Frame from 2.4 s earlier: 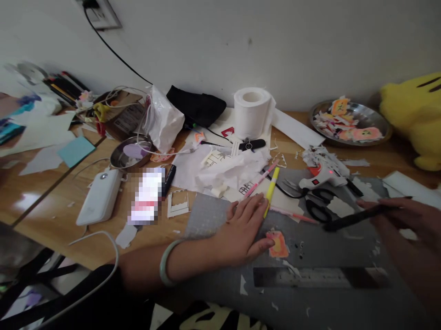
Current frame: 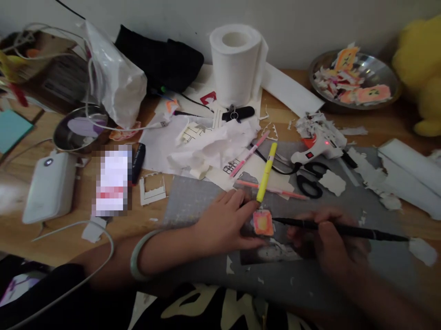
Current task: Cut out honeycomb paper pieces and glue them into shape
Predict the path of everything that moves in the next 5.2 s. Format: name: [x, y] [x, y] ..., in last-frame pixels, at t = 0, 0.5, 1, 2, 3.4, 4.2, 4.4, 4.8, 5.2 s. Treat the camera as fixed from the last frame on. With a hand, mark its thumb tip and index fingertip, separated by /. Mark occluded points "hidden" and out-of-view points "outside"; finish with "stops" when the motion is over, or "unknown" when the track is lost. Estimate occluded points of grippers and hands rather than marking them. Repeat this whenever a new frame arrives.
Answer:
black brush pen: [341, 229] [327, 232] [325, 240] [307, 244] [310, 245] [309, 244] [310, 247] [308, 248] [319, 241]
left hand: [266, 245]/[258, 207] [262, 241]/[258, 206] [255, 232]/[257, 208] [256, 230]/[257, 214] [257, 233]/[257, 215] [259, 235]/[258, 214] stops
right hand: [318, 219]/[317, 225] [291, 223]/[297, 225] [288, 230]/[288, 228] [278, 232]/[273, 231] [279, 233]/[278, 231] [279, 234]/[275, 233] [279, 234]/[277, 235] [279, 235]/[277, 237] [284, 228]/[279, 228]

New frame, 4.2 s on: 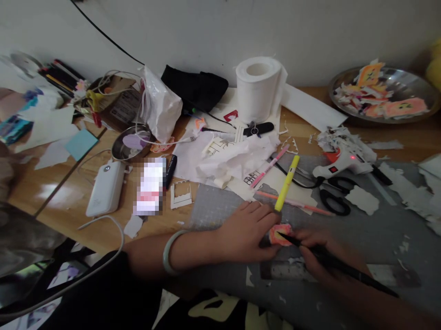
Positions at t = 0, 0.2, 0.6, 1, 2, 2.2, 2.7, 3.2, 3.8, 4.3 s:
black brush pen: [336, 264] [337, 267] [335, 267] [347, 261] [348, 258] [347, 256] [340, 260] [348, 262] [342, 263] [329, 256]
left hand: [280, 248]/[278, 226] [279, 248]/[278, 226] [280, 248]/[277, 226] [281, 248]/[278, 225] [281, 248]/[278, 226] [278, 248]/[277, 226] [277, 245]/[276, 227] [277, 246]/[276, 228] [279, 247]/[278, 226] [278, 266]/[280, 216]
right hand: [301, 249]/[297, 248] [302, 250]/[299, 250] [301, 250]/[299, 251] [307, 244]/[301, 243] [309, 240]/[305, 243] [309, 239]/[305, 244] [303, 245]/[300, 243] [308, 246]/[307, 248] [307, 249]/[306, 250] [307, 256]/[303, 249]

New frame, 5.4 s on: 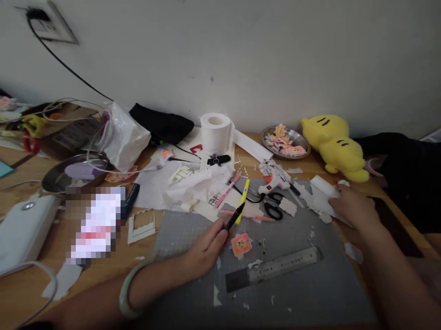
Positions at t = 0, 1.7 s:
black brush pen: [234, 218] [184, 201]
left hand: [231, 230]/[230, 241] [220, 218]/[197, 229]

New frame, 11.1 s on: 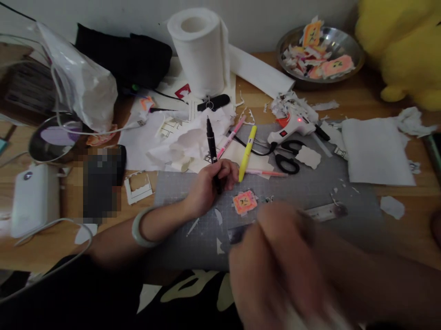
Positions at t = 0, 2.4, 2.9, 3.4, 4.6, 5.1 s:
black brush pen: [212, 151] [227, 153] [224, 153] [219, 164] hidden [327, 213]
torn white tissue piece: [314, 314] hidden hidden [425, 131] [398, 106] [398, 106]
left hand: [226, 163]/[219, 180] [231, 170]/[239, 189] [229, 170]/[233, 188] [230, 170]/[225, 188] [254, 220]/[248, 193] [254, 216]/[252, 199]

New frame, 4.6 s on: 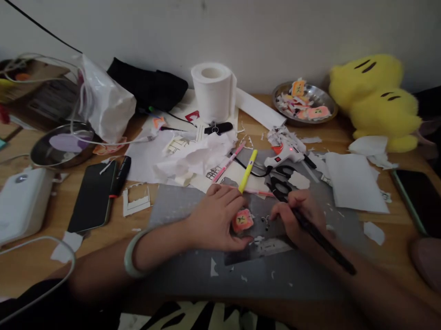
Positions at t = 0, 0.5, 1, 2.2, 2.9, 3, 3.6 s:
black brush pen: hidden [316, 230] [303, 240] [310, 240] [303, 243] [288, 239] [266, 242]
left hand: [250, 238]/[245, 211] [249, 234]/[248, 217] [250, 234]/[248, 218] [250, 233]/[249, 218] [250, 232]/[246, 217] [250, 232]/[246, 217] [246, 229]/[247, 216]

